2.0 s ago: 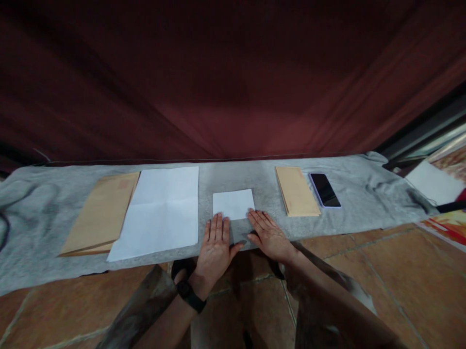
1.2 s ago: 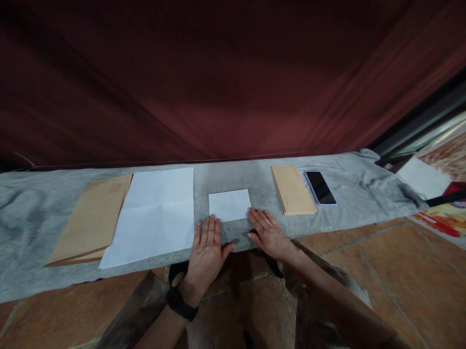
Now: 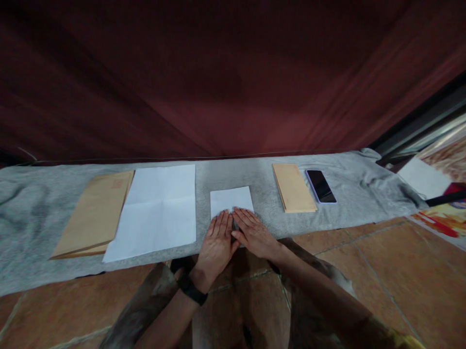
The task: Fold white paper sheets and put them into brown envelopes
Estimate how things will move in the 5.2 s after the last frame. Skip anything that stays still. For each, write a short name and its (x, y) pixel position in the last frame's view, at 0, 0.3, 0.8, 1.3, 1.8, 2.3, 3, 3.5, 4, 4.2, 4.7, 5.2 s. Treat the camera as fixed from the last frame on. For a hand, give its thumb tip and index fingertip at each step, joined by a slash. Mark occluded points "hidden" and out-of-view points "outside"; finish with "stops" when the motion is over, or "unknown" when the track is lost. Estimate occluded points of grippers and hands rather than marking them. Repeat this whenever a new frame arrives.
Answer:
left hand: (235, 238)/(232, 216) (238, 239)/(230, 217) (237, 240)/(228, 217) (237, 239)/(228, 216) (235, 239)/(228, 218) (227, 232)/(224, 214) (239, 239)/(232, 216) (234, 239)/(231, 215) (236, 241)/(229, 218) (237, 242)/(226, 218) (230, 229)/(224, 212) (231, 216)/(224, 201)
right hand: (234, 234)/(232, 214) (238, 233)/(235, 214) (249, 226)/(246, 209) (253, 200)/(249, 189) (246, 190)/(243, 186) (252, 197)/(255, 198) (244, 213)/(245, 213) (229, 233)/(224, 216) (235, 239)/(234, 216) (240, 237)/(238, 215) stops

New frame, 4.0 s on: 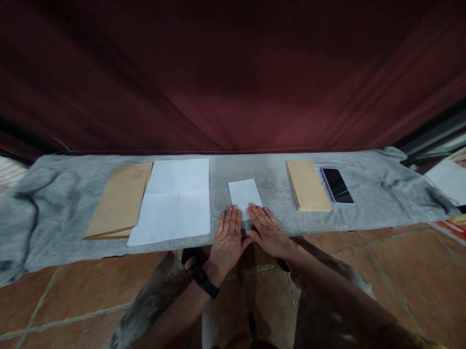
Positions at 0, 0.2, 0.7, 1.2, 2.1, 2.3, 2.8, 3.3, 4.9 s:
left hand: (248, 235)/(242, 212) (249, 236)/(239, 211) (243, 223)/(237, 205) (244, 210)/(237, 195) (248, 201)/(237, 185) (248, 205)/(237, 189) (251, 220)/(240, 200) (248, 235)/(247, 212) (94, 206)/(96, 217)

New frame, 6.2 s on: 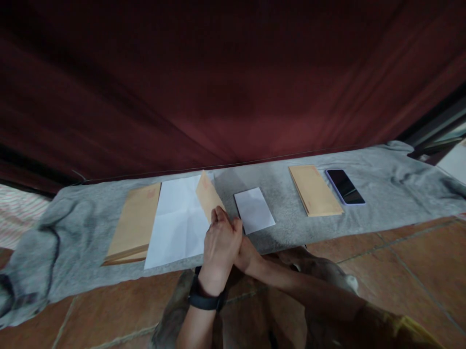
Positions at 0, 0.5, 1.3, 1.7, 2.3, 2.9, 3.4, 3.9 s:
brown envelope with red print: (212, 202) (208, 225) (213, 229) (212, 231) (213, 231) (207, 230) (204, 233) (205, 234)
left hand: (233, 218)/(225, 211) (230, 243)/(217, 201) (238, 252)/(229, 205) (238, 258)/(229, 208) (233, 253)/(228, 207) (227, 243)/(224, 206) (225, 244)/(221, 206) (225, 247)/(221, 209)

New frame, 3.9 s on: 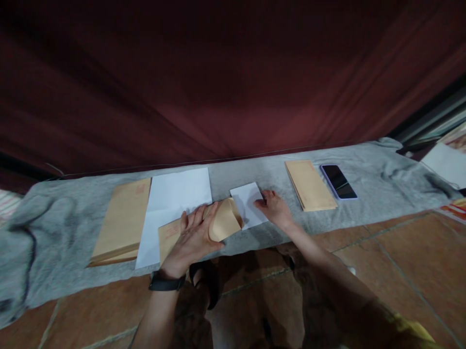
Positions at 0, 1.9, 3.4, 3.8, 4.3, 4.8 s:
small folded white paper: (249, 205) (257, 203) (262, 211) (265, 213) (271, 202) (271, 201)
left hand: (221, 243)/(216, 205) (222, 243)/(218, 204) (227, 243)/(226, 206) (228, 244)/(231, 207) stops
right hand: (256, 203)/(260, 197) (264, 203)/(269, 200) (270, 204)/(273, 191) (274, 202)/(277, 204) (286, 196)/(288, 196) (284, 196)/(283, 194)

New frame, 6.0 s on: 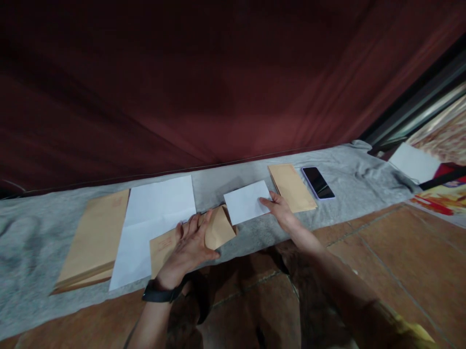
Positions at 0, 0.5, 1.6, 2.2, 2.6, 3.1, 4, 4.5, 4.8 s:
small folded white paper: (248, 203) hidden (249, 211) (245, 214) (244, 217) (244, 218) hidden hidden hidden
brown envelope with red print: (192, 240) (192, 242) (196, 238) (198, 238) (200, 238) (202, 237) stops
left hand: (213, 252)/(210, 213) (215, 252)/(209, 212) (217, 251)/(215, 212) (220, 251)/(218, 211) (221, 252)/(219, 211) (223, 251)/(221, 211) (225, 248)/(225, 210) stops

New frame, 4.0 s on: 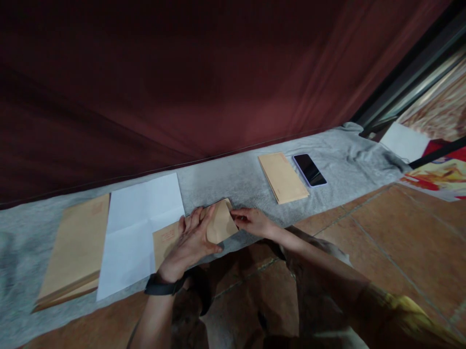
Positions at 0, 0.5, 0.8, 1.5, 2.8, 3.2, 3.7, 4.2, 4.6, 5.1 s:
brown envelope with red print: (195, 236) (195, 235) (195, 236) (197, 235) (221, 197) (221, 197) stops
left hand: (217, 246)/(214, 207) (217, 246)/(214, 208) (217, 246)/(215, 210) (217, 248)/(217, 212) (228, 232)/(227, 209) (225, 233)/(228, 214) (216, 230)/(221, 217) (221, 229)/(225, 229) (218, 229)/(221, 225) (215, 227)/(217, 228)
right hand: (237, 222)/(227, 220) (237, 224)/(229, 223) (237, 225)/(232, 228) (237, 214)/(231, 210) (238, 209)/(239, 207) (244, 215)/(241, 209) (242, 220)/(236, 211) (239, 223)/(232, 222) (238, 220)/(237, 221) (239, 217)/(240, 218)

